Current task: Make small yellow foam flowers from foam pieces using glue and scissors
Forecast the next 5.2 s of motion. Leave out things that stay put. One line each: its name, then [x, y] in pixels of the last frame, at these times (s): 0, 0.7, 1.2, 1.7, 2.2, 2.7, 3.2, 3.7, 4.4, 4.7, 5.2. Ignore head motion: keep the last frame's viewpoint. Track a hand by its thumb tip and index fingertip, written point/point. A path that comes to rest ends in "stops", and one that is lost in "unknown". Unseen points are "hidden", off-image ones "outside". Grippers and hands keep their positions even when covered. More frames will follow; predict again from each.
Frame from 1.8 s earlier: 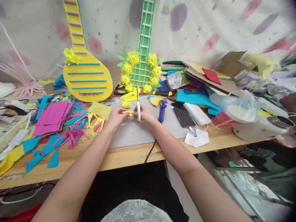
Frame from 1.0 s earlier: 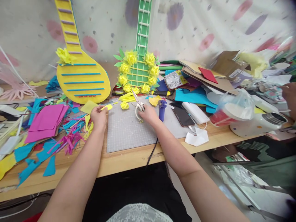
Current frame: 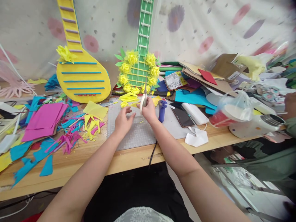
white-handled scissors: [144, 101] [143, 103] [136, 106] [137, 108] [137, 108] [137, 109] [141, 107] [141, 107] [145, 109] stops
blue hot glue gun: [162, 109] [162, 109] [162, 109] [162, 109] [162, 109] [162, 109] [162, 109] [162, 109] [162, 109] [162, 109] [169, 109]
stack of yellow foam petals: [129, 110] [134, 109] [130, 113] [115, 113] stops
left hand: [135, 113]/[132, 108] [106, 121]/[106, 118] [130, 113]/[123, 108] [113, 113]/[110, 110] [110, 113]/[110, 109] [110, 112]/[108, 107] [112, 111]/[110, 108] [113, 111]/[111, 108] [111, 109]/[110, 107] [111, 109]/[111, 109] [109, 105]/[109, 106]
right hand: [137, 104]/[141, 99] [137, 107]/[140, 104] [129, 112]/[133, 107] [140, 111]/[142, 109] [140, 111]/[140, 107] [140, 111]/[141, 108] [145, 108]/[146, 104] [147, 108]/[146, 105] [150, 98]/[149, 96] [184, 95]/[184, 91] [165, 112]/[175, 106]

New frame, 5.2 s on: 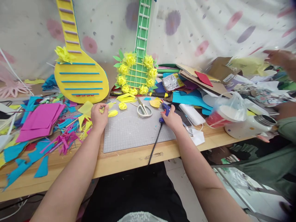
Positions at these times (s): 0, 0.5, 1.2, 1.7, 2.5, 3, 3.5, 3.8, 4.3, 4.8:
blue hot glue gun: [166, 110] [168, 100] [141, 101] [138, 107] [138, 107] [138, 106] [143, 102] [150, 99] [155, 98] [155, 97]
yellow foam petal: [110, 105] [108, 104] [113, 107] [119, 110] [119, 110] [120, 110] [122, 112] [117, 108] [115, 102] [118, 102]
left hand: [106, 106]/[106, 107] [105, 104]/[104, 104] [113, 108]/[111, 107] [117, 110]/[116, 110] [118, 110]/[117, 110] [119, 110]/[118, 110] [121, 111]/[120, 111] [116, 107]/[113, 108] [116, 102]/[115, 101] [119, 102]/[117, 97]
right hand: [162, 113]/[172, 106] [167, 107]/[174, 104] [136, 104]/[138, 109] [134, 110]/[139, 115] [135, 111]/[139, 112] [135, 110]/[139, 113] [140, 104]/[143, 111] [148, 98]/[146, 106] [153, 95]/[150, 104] [153, 95]/[151, 102]

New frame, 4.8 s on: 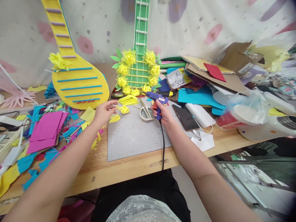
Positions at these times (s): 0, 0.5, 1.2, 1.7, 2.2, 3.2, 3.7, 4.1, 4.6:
blue hot glue gun: [158, 101] [157, 101] [157, 101] [157, 101] [157, 101] [167, 105] [167, 107] stops
right hand: [156, 99]/[154, 106] [156, 100]/[153, 107] [155, 100]/[153, 108] [155, 100]/[152, 107] [155, 100]/[153, 107] [163, 112]/[171, 109] [132, 110]/[135, 107] [125, 108]/[126, 103] [125, 109]/[125, 103]

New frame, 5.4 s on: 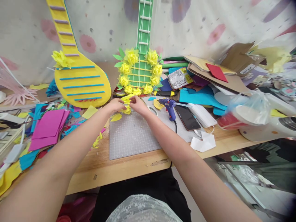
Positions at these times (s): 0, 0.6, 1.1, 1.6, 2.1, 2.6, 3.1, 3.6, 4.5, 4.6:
blue hot glue gun: [169, 107] [169, 107] [169, 107] [169, 107] [169, 105] [172, 97] [140, 109] [138, 110] [140, 107] [141, 108]
yellow foam petal: hidden hidden hidden hidden [107, 101] [108, 107] [119, 111] [120, 112] stops
left hand: [127, 110]/[124, 104] [119, 110]/[117, 107] [117, 118]/[116, 116] unknown
right hand: [131, 105]/[130, 101] [146, 108]/[144, 105] [147, 113]/[145, 111] [159, 120]/[163, 122] [164, 109]/[166, 110] [166, 99]/[166, 102] [135, 113]/[138, 115] [134, 114]/[137, 114] [136, 112]/[139, 114] [136, 112]/[139, 114]

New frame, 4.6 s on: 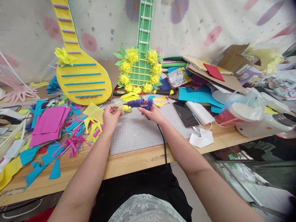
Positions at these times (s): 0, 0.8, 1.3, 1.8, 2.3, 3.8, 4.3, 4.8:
blue hot glue gun: [142, 104] [140, 105] [171, 97] [170, 101] stops
yellow foam petal: [123, 107] [122, 108] [115, 101] [116, 96] [121, 101] [125, 101] hidden hidden
left hand: [123, 108]/[118, 108] [123, 108]/[118, 107] [116, 101]/[111, 104] [118, 97]/[112, 99] [120, 101]/[118, 102] [125, 106]/[123, 99] [128, 105]/[123, 101] [124, 108]/[121, 102]
right hand: [137, 108]/[139, 111] [136, 109]/[137, 107] [164, 98]/[165, 102] [165, 104]/[167, 107] [171, 113]/[180, 114] [128, 106]/[127, 101] stops

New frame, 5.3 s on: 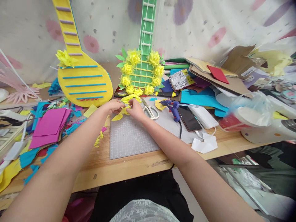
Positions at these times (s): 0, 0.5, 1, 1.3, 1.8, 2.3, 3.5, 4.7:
blue hot glue gun: [173, 107] [173, 107] [173, 107] [173, 107] [173, 107] [172, 107] [146, 101] [133, 108]
left hand: [128, 109]/[124, 106] [126, 110]/[127, 106] [127, 111]/[128, 106] [126, 112]/[126, 105] [116, 117]/[113, 116] [117, 117]/[114, 118] [112, 110]/[110, 111] [116, 112]/[115, 113]
right hand: [127, 109]/[128, 103] [127, 109]/[128, 103] [144, 108]/[144, 101] [148, 110]/[148, 105] [170, 125]/[176, 126] [169, 114]/[172, 111] [141, 105]/[145, 111] [129, 114]/[131, 111]

